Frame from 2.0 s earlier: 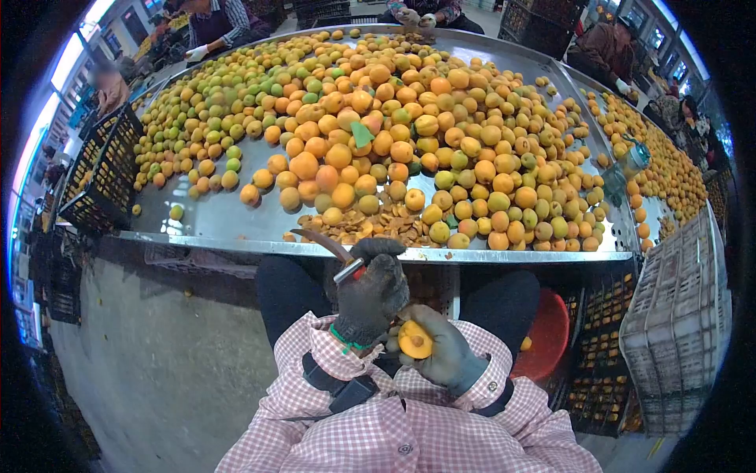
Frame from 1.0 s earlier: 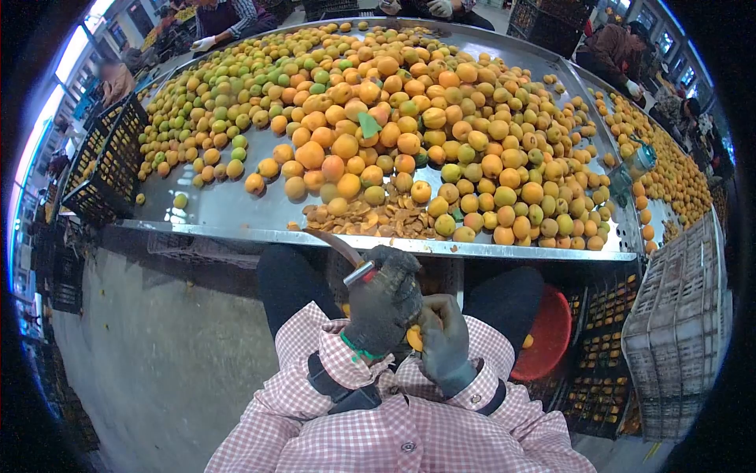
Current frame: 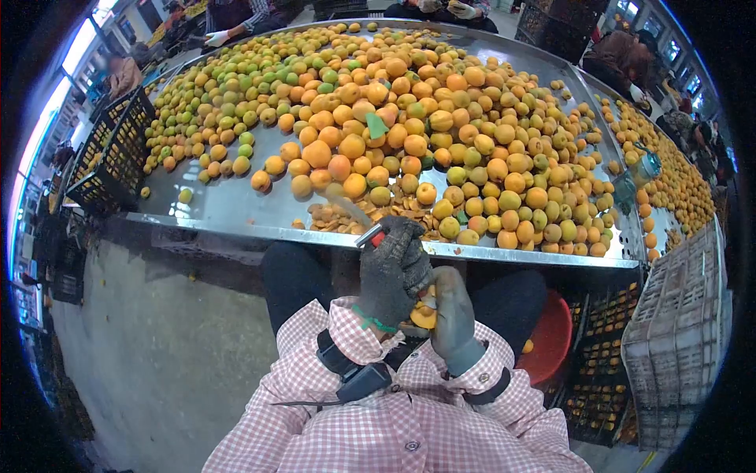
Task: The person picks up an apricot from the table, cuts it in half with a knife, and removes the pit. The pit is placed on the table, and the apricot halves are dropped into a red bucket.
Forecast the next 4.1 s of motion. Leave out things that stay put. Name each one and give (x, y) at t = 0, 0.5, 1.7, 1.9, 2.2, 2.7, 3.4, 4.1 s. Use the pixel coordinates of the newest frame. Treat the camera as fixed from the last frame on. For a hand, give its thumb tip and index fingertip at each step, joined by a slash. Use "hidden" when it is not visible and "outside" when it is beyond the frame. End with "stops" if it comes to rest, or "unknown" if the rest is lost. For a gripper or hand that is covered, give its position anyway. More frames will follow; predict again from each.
curved knife with red handle: (364, 221) (387, 253) (350, 219) (357, 208) (326, 190) (327, 248) hidden hidden
apricot half: (423, 316) (423, 330) (428, 284) (426, 268) (424, 242) hidden hidden hidden
yellow-orange apricot: (426, 193) (426, 193) (426, 193) (426, 193) (426, 193) (422, 220) (412, 281) (456, 351)
left hand: (416, 237)/(418, 243) (434, 280)/(436, 273) (413, 243)/(401, 228) (403, 227)/(402, 210) (373, 188)/(371, 186) (362, 254)/(362, 256) (394, 281)/(395, 277) (434, 355)/(434, 324)
right hand: (443, 283)/(427, 280) (428, 293)/(410, 292) (417, 294)/(415, 267) (415, 273)/(415, 250) (430, 217)/(415, 229) (415, 240)/(416, 228) (420, 272)/(399, 251) (450, 343)/(430, 313)

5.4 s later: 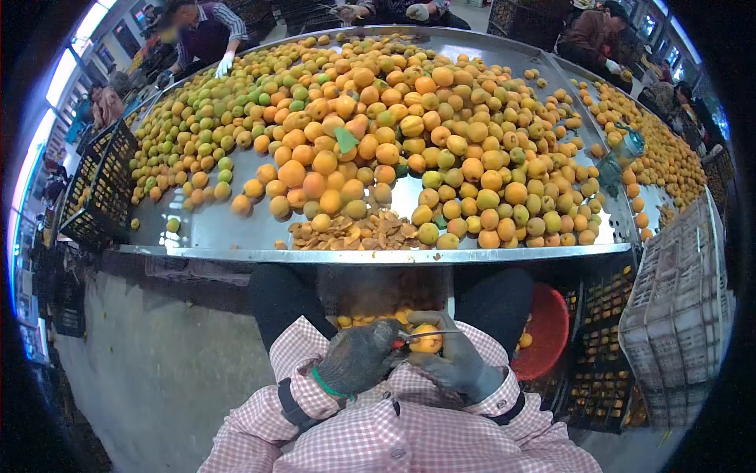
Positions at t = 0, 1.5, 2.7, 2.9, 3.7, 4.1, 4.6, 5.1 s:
curved knife with red handle: (408, 337) (411, 319) (407, 303) (407, 303) (410, 291) (404, 287) (374, 277) (398, 301)
yellow-orange apricot: (425, 339) (457, 311) (426, 286) (426, 291) (420, 280) (410, 277) (426, 271) (407, 309)
left hand: (406, 354)/(395, 334) (398, 336)/(398, 295) (410, 320)/(405, 282) (414, 323)/(404, 295) (410, 309)/(398, 281) (399, 309)/(383, 279) (381, 304)/(369, 280) (400, 332)/(401, 281)
right hand: (406, 360)/(411, 321) (432, 334)/(450, 286) (421, 291)/(424, 268) (420, 295)/(417, 269) (421, 284)/(414, 259) (415, 278)/(410, 260) (427, 276)/(426, 264) (412, 314)/(392, 306)

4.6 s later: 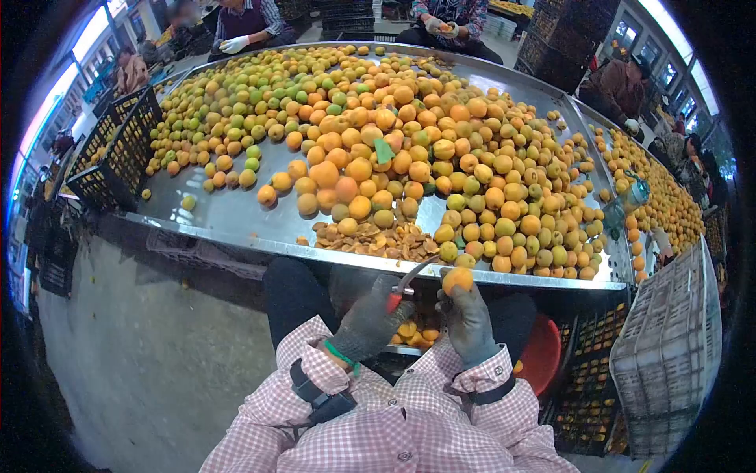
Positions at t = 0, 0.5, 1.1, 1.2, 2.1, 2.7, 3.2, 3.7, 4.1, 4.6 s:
curved knife with red handle: (404, 283) (430, 305) (424, 299) (426, 304) (435, 347) (433, 339) (431, 336) (430, 337) (424, 332) (398, 302)
yellow-orange apricot: (457, 281) (434, 315) (464, 317) (464, 316) (469, 344) (465, 333) (465, 332) (468, 333) (462, 330) (459, 298)
left hand: (409, 308)/(398, 285) (428, 335)/(435, 288) (432, 326)/(427, 286) (431, 328)/(428, 290) (423, 358)/(435, 328) (423, 352)/(436, 320) (424, 353)/(435, 316) (425, 352)/(433, 320) (423, 348)/(434, 318) (413, 320)/(406, 297)
right hand: (456, 286)/(454, 276) (438, 320)/(417, 311) (465, 310)/(455, 283) (460, 314)/(452, 287) (442, 360)/(454, 327) (439, 349)/(454, 312) (438, 349)/(455, 313) (440, 351)/(455, 312) (429, 353)/(451, 309) (458, 301)/(452, 282)

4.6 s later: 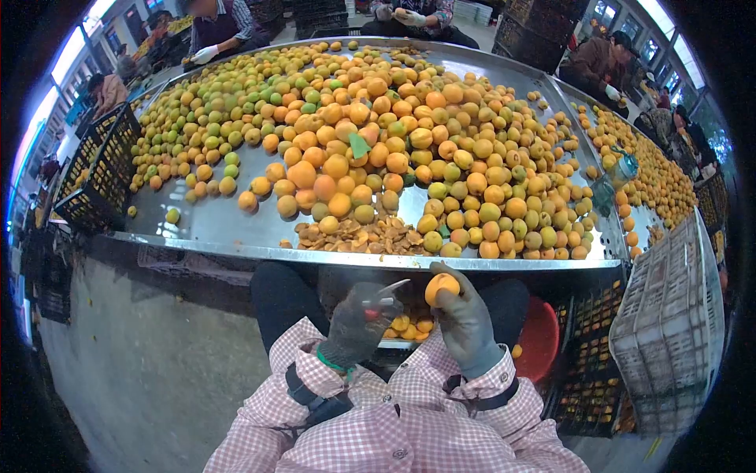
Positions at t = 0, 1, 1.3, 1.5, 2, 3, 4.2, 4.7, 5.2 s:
curved knife with red handle: (380, 298) (410, 330) (391, 280) (367, 268) (367, 267) (375, 255) (333, 255) (332, 269) (339, 268)
yellow-orange apricot: (442, 290) (429, 323) (425, 310) (439, 309) (414, 339) (408, 353) (415, 332) stops
left hand: (398, 316)/(389, 292) (432, 355)/(436, 309) (429, 314)/(414, 279) (383, 288)/(396, 286) (397, 292)/(390, 261) (414, 274)/(412, 258) (377, 258)/(387, 257) (371, 272)/(383, 271) (385, 270)/(390, 273)
right hand: (441, 293)/(434, 273) (437, 297)/(416, 308) (444, 301)/(426, 301) (452, 279)/(424, 300) (409, 323)/(393, 326) (402, 326)/(387, 331) (406, 335)/(408, 312) (410, 336)/(408, 313) (404, 342)/(406, 315)

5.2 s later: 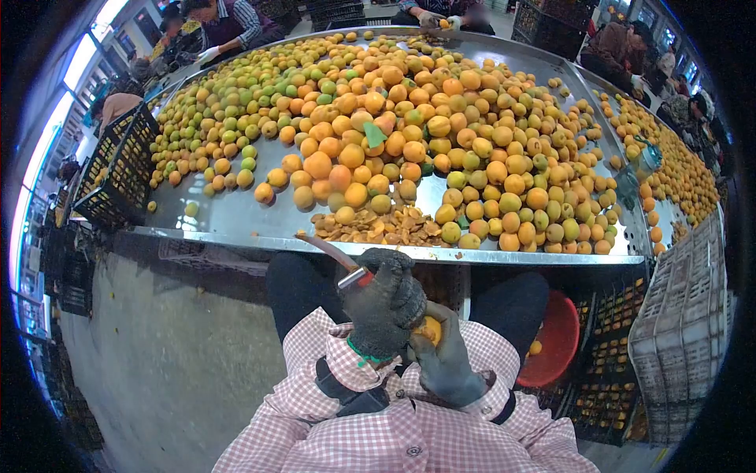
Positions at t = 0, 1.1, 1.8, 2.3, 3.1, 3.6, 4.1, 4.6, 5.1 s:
curved knife with red handle: (345, 260) (331, 232) (318, 258) (337, 260) (431, 287) (446, 317) (448, 317) (449, 302) (439, 292)
yellow-orange apricot: (426, 331) (431, 295) (406, 288) hidden hidden hidden hidden hidden hidden
large orange apricot: (413, 151) (413, 151) (413, 151) (422, 154) (460, 297) (455, 321) (457, 325) (462, 310) (482, 293)
left hand: (392, 263)/(397, 266) (371, 242)/(381, 235) (347, 263)/(341, 278) (367, 268)/(367, 270) (429, 318)/(428, 303) (435, 343)/(427, 312) (427, 334)/(421, 312) (435, 336)/(426, 316) (438, 320)/(432, 292)
right hand: (412, 338)/(417, 310) (421, 292)/(418, 288) (401, 279)/(394, 269) (424, 158)/(426, 140) (460, 301)/(455, 276) (446, 333)/(448, 298) (454, 334)/(457, 298) (450, 319)/(462, 284) (487, 307)/(480, 264)

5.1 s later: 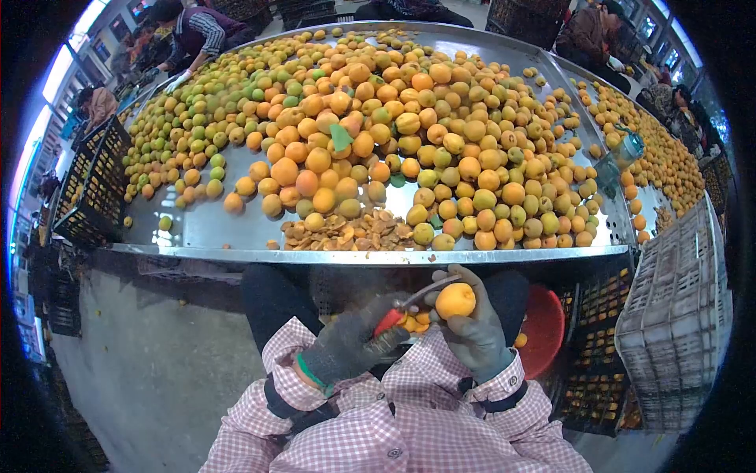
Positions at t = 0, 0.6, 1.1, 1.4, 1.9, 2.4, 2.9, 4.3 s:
curved knife with red handle: (408, 304) (409, 337) (408, 317) (404, 305) (403, 307) (409, 300) (415, 298) (399, 334)
large orange apricot: (455, 302) (442, 322) (432, 306) (423, 294) (429, 298) (428, 290) (430, 284) (403, 341)
left hand: (408, 333)/(401, 304) (399, 356)/(388, 331) (394, 341)/(387, 320) (401, 332)/(387, 307) (393, 327)/(386, 301) (398, 323)/(392, 295) (400, 321)/(395, 294) (412, 370)/(412, 310)
right hand: (459, 318)/(452, 271) (423, 343)/(440, 298) (425, 318)/(430, 279) (430, 304)/(422, 269) (421, 303)/(421, 273) (419, 305)/(421, 266) (412, 307)/(422, 262) (396, 328)/(397, 314)

